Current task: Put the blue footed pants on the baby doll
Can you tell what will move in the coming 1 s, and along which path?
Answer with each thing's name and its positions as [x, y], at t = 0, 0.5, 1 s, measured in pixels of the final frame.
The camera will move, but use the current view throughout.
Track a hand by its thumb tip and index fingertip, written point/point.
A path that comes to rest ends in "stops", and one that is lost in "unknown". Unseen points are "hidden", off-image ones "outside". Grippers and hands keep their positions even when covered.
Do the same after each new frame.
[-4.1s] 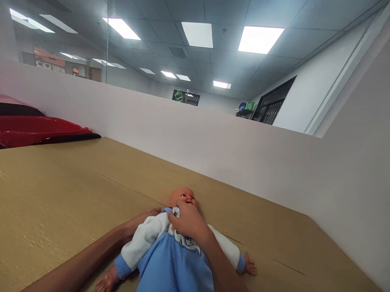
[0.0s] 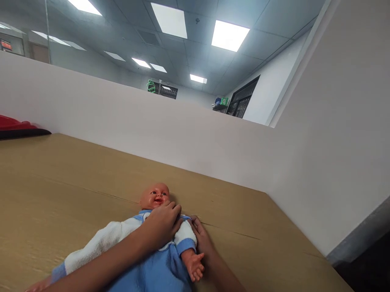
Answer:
left hand: [181, 219]/[179, 220] [182, 221]/[181, 221] [169, 217]/[175, 215]

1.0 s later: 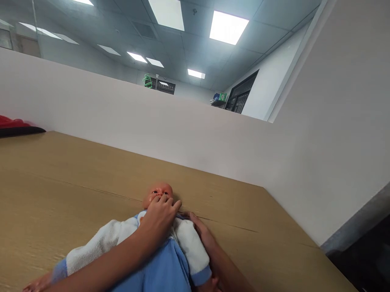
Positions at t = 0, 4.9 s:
baby doll in blue and white outfit: [155, 250] [165, 244]
right hand: [190, 214]/[179, 216] [192, 227]/[196, 220]

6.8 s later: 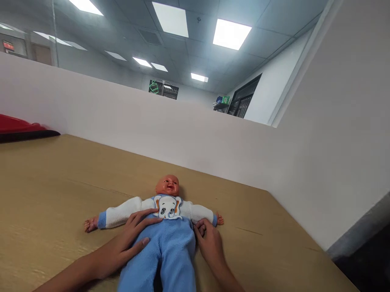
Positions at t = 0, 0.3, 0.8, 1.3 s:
left hand: [147, 239]/[160, 219] [149, 238]/[162, 221] [150, 239]/[162, 218] [136, 217]/[139, 202]
right hand: [195, 225]/[197, 231] [195, 235]/[192, 228] [188, 243]/[184, 227] [205, 228]/[206, 210]

